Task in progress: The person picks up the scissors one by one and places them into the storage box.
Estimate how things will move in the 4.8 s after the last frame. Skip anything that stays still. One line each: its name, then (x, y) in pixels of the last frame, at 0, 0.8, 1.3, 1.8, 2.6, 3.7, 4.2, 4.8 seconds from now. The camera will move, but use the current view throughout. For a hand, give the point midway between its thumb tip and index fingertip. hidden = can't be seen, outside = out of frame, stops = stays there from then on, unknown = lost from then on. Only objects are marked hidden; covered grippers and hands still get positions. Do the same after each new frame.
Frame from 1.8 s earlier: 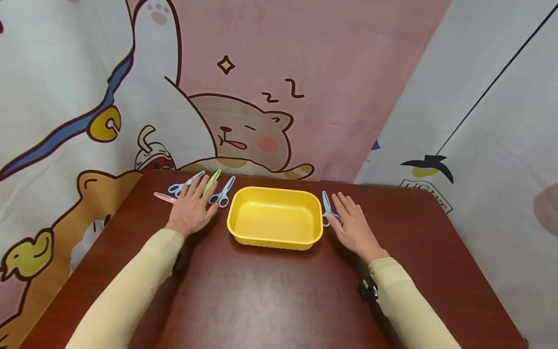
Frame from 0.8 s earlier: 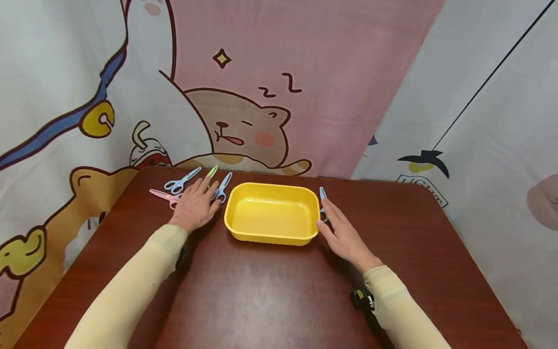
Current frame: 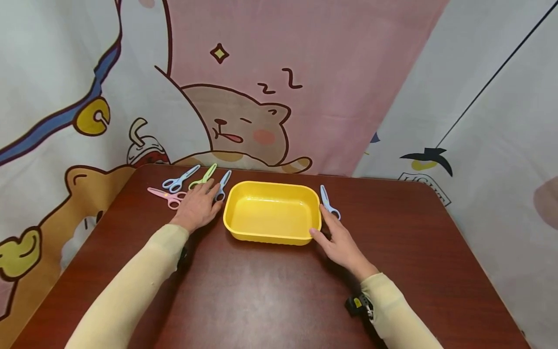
light blue scissors: (221, 186) (221, 186) (221, 186) (219, 189) (216, 196) (214, 201) stops
left hand: (226, 192) (228, 197) (227, 198) (225, 201) (221, 208) (218, 208) stops

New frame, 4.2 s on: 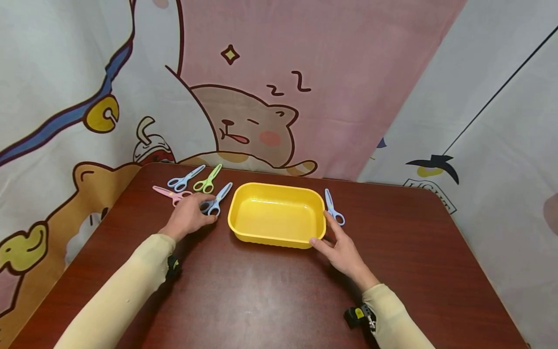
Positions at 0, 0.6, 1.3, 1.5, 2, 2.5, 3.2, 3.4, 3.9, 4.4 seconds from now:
light blue scissors: (218, 200) (217, 198) (218, 198) (217, 198) (216, 196) (216, 196) (222, 195) (224, 195) (229, 196) (235, 200)
left hand: (221, 208) (220, 207) (221, 206) (221, 206) (220, 205) (219, 204) (225, 203) (228, 204) (233, 206) (239, 208)

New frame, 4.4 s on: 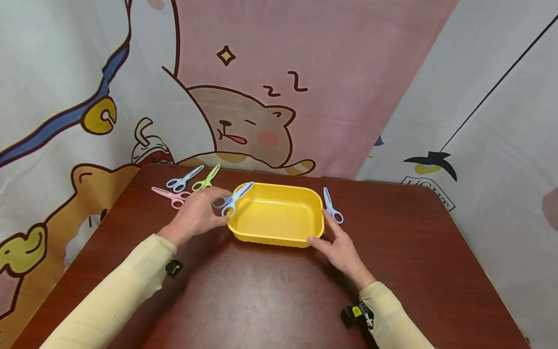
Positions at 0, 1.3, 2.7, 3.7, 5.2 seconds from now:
light blue scissors: (233, 200) (237, 206) (251, 206) (262, 207) (270, 207)
left hand: (237, 208) (238, 214) (248, 216) (258, 216) (266, 211)

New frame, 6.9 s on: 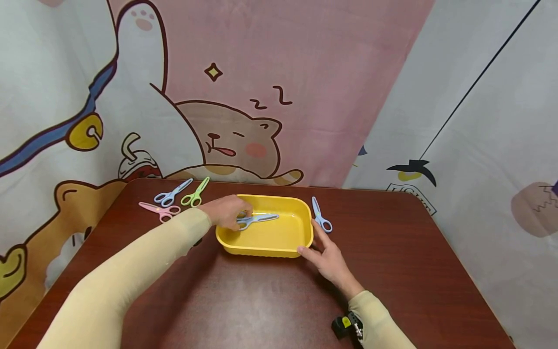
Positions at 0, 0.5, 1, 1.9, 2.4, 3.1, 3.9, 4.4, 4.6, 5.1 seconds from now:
left hand: (250, 225) (255, 220) (257, 217) (254, 217) (245, 219) (232, 219) (218, 216) (208, 213) (203, 212) (193, 211)

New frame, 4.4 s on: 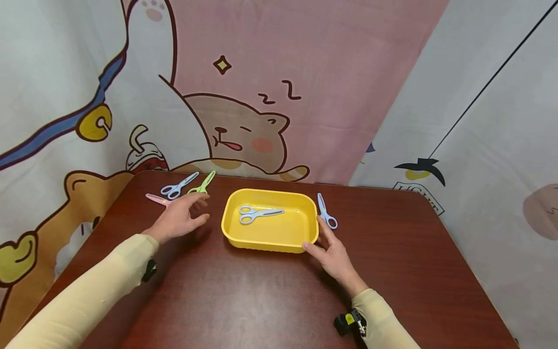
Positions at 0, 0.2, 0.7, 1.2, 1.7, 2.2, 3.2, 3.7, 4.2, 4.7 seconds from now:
left hand: (214, 207) (209, 206) (199, 205) (191, 206) (187, 209) (184, 212) (183, 210) (183, 213) stops

